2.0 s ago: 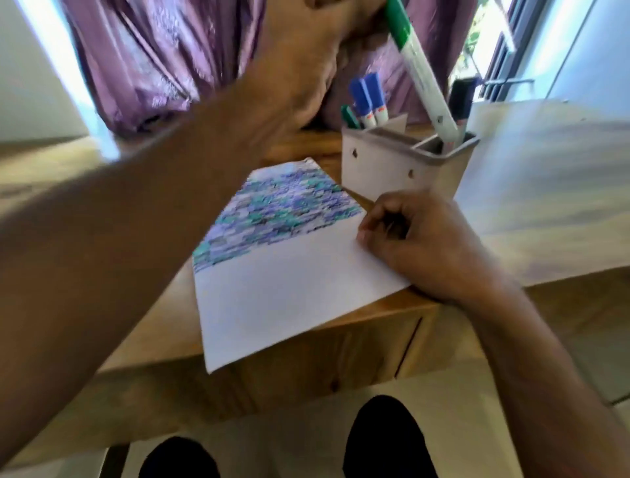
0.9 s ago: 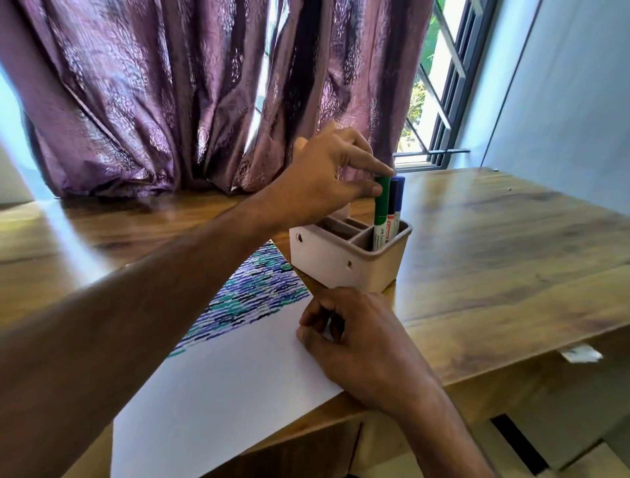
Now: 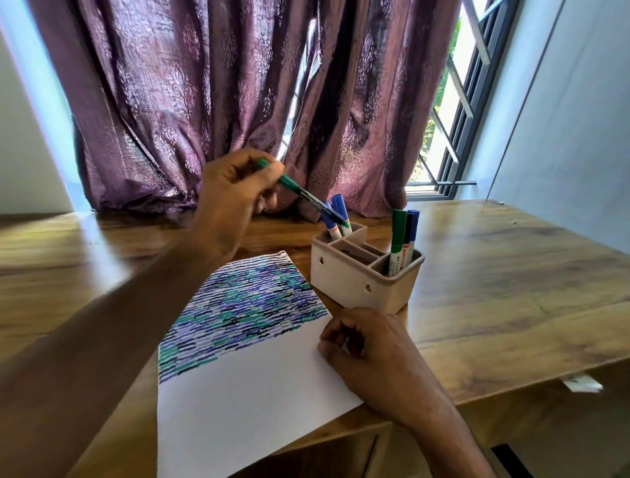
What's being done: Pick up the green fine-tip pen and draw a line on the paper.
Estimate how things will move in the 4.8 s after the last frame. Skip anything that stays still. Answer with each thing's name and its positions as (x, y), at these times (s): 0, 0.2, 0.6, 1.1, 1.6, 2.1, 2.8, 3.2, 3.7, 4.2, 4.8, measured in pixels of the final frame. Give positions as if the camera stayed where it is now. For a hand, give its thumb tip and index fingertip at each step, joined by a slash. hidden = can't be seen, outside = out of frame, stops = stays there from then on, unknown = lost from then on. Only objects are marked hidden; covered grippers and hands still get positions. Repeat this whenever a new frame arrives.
green fine-tip pen with black barrel: (307, 196) (331, 261) (382, 323) (373, 355) (375, 350) (370, 361) (350, 311) (350, 315) (350, 312) stops
green pen cap: (281, 177) (289, 245) (328, 322) (317, 333) (319, 324) (254, 276) (279, 300) (280, 304) stops
left hand: (281, 173)/(285, 173) (279, 245)/(286, 239) (324, 326)/(336, 317) (310, 324)/(319, 334) (309, 319)/(319, 319) (258, 272)/(256, 282) (295, 318)/(303, 294) stops
right hand: (319, 339)/(318, 333) (315, 330)/(314, 312) (341, 316)/(341, 322) (322, 348)/(334, 344) (323, 337)/(340, 339) (325, 341)/(336, 344) (311, 314)/(309, 316) (312, 314)/(316, 324) (312, 311)/(318, 322) (315, 310)/(322, 322) (317, 307)/(323, 321)

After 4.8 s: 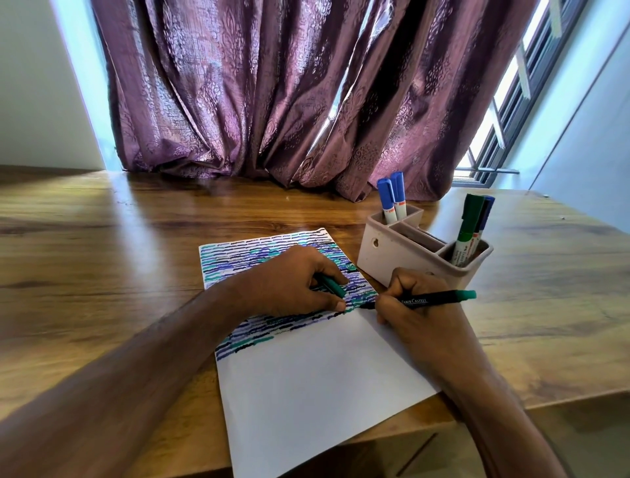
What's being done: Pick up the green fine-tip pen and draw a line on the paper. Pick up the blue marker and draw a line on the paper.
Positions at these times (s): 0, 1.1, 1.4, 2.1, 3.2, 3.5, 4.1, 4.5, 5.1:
green fine-tip pen with black barrel: (418, 300) (425, 298) (435, 302) (415, 303) (437, 206) (437, 197) (464, 223) (462, 242) (461, 240)
green pen cap: (333, 287) (344, 280) (349, 271) (361, 285) (390, 179) (415, 162) (469, 179) (465, 216) (464, 217)
left hand: (346, 301)/(353, 277) (342, 273)/(353, 269) (334, 270)/(351, 269) (349, 280)/(361, 285) (388, 188)/(387, 169) (412, 169)/(416, 150) (467, 193)/(467, 169) (466, 221)/(469, 194) (388, 186)/(380, 182)
right hand: (374, 292)/(381, 307) (382, 289)/(386, 298) (386, 283)/(387, 285) (374, 296)/(372, 289) (383, 336)/(387, 320) stops

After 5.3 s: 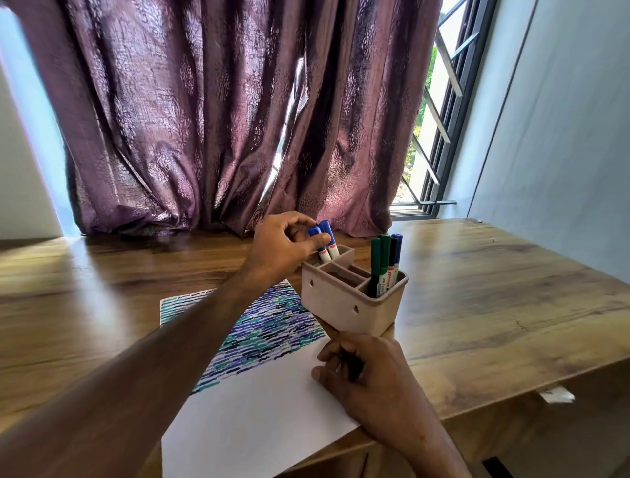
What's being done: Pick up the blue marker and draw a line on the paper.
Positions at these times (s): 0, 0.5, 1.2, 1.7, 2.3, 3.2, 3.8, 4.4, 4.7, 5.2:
blue marker with white barrel: (323, 252) (289, 215) (365, 339) (382, 356) (377, 381) (388, 367) (360, 334) (350, 339) stops
blue marker cap: (316, 237) (252, 199) (313, 336) (328, 352) (316, 363) (267, 303) (266, 328) stops
left hand: (326, 235)/(317, 226) (243, 184)/(254, 197) (316, 352)/(322, 329) (329, 359)/(342, 354) (320, 352)/(325, 368) (293, 329)/(287, 321) (292, 363)/(306, 330) stops
right hand: (310, 365)/(317, 355) (311, 360)/(316, 354) (342, 344)/(339, 333) (333, 350)/(338, 352) (328, 370)/(336, 356) (336, 363)/(339, 344) (321, 336)/(323, 347) (312, 342)/(320, 347) (315, 341)/(323, 345) (318, 339)/(327, 347)

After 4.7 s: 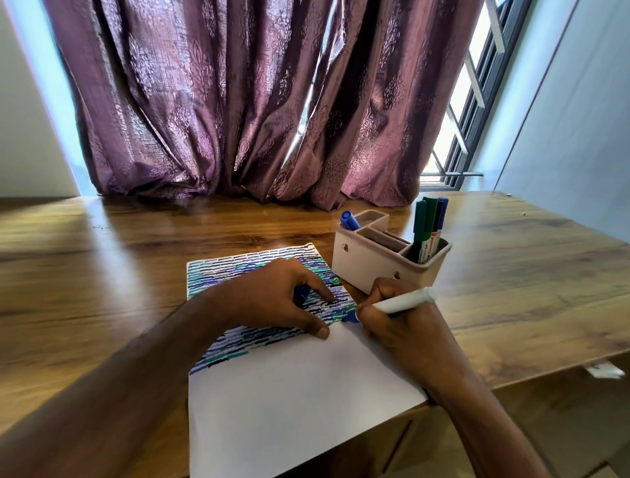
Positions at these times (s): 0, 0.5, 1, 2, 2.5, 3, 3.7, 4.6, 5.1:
blue marker with white barrel: (393, 306) (394, 304) (396, 302) (393, 312) (393, 308) (396, 307) (400, 305) (415, 305) (401, 308)
blue marker cap: (301, 293) (301, 292) (302, 293) (302, 292) (302, 292) (301, 292) (302, 292) (324, 280) (345, 299)
left hand: (331, 328)/(341, 296) (330, 327)/(341, 295) (329, 327)/(340, 294) (331, 326)/(340, 295) (331, 328)/(340, 296) (330, 327)/(340, 295) (331, 328)/(340, 296) (327, 286)/(345, 286) (339, 301)/(348, 291)
right hand: (355, 307)/(364, 311) (358, 305)/(370, 313) (358, 304)/(371, 312) (351, 313)/(364, 317) (355, 308)/(364, 313) (357, 307)/(366, 312) (360, 303)/(369, 310) (391, 298)/(382, 292) (372, 299)/(374, 302)

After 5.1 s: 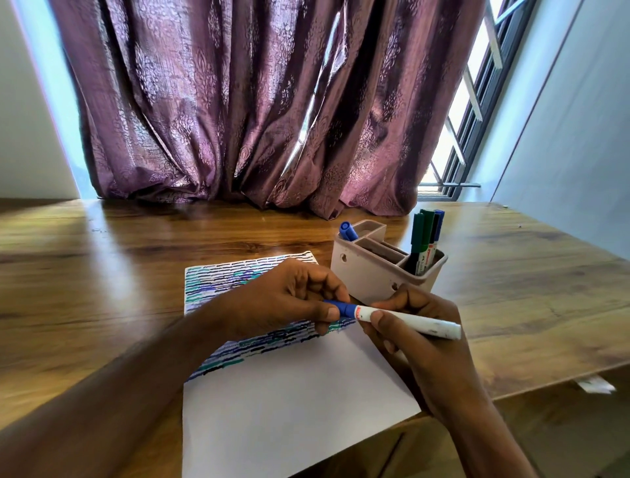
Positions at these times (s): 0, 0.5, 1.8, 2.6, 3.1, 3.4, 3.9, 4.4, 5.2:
blue marker with white barrel: (396, 319) (397, 310) (410, 229) (413, 254) stops
blue marker cap: (341, 309) (343, 298) (408, 191) (416, 237) stops
blue marker with white barrel: (354, 239) (354, 239) (354, 239) (350, 235) (348, 232) (355, 229) (367, 286) (391, 313) (388, 347)
blue marker cap: (348, 231) (348, 231) (348, 231) (345, 228) (342, 226) (344, 213) (322, 271) (340, 314) (323, 337)
left hand: (334, 311)/(344, 301) (338, 302)/(344, 289) (396, 197)/(408, 173) (408, 228)/(417, 208) (366, 231)/(353, 225) (351, 196)/(349, 201) (321, 265)/(321, 265) (354, 326)/(361, 309) (341, 329)/(331, 355)
right hand: (367, 310)/(369, 313) (366, 308)/(364, 306) (345, 315)/(359, 336) (345, 314)/(358, 334) (346, 314)/(356, 335) (350, 313)/(361, 336) (354, 311)/(353, 297) (370, 307)/(365, 310) (347, 353)/(351, 324)

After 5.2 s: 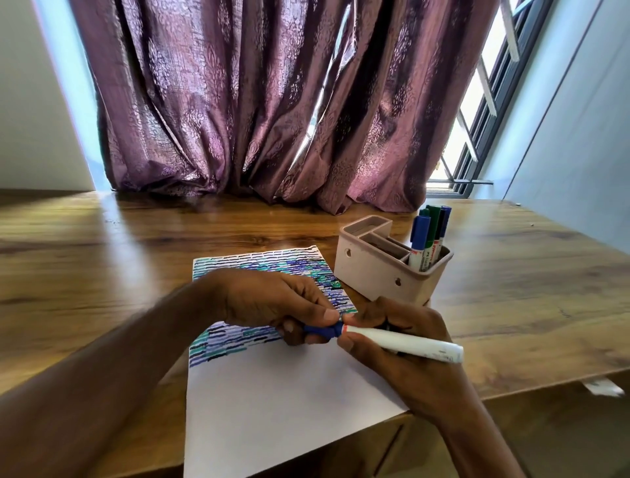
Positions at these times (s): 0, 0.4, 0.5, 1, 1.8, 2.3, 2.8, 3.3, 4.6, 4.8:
blue marker with white barrel: (389, 341) (445, 321) (426, 323) (406, 311) (395, 314) (395, 313) (398, 312) (400, 313) (405, 312) (407, 311)
blue marker cap: (324, 329) (305, 276) (275, 237) (302, 279) (300, 285) stops
left hand: (342, 321)/(331, 347) (313, 278)/(310, 286) (287, 243)/(282, 259) (316, 342)/(328, 278) stops
right hand: (347, 345)/(352, 317) (385, 305)/(387, 313) (382, 307)/(386, 314) (371, 310)/(372, 311) (361, 315)/(366, 324) (362, 313)/(367, 324) (365, 312)/(370, 324) (366, 311)/(372, 320) (371, 310)/(380, 319) (374, 309)/(381, 320)

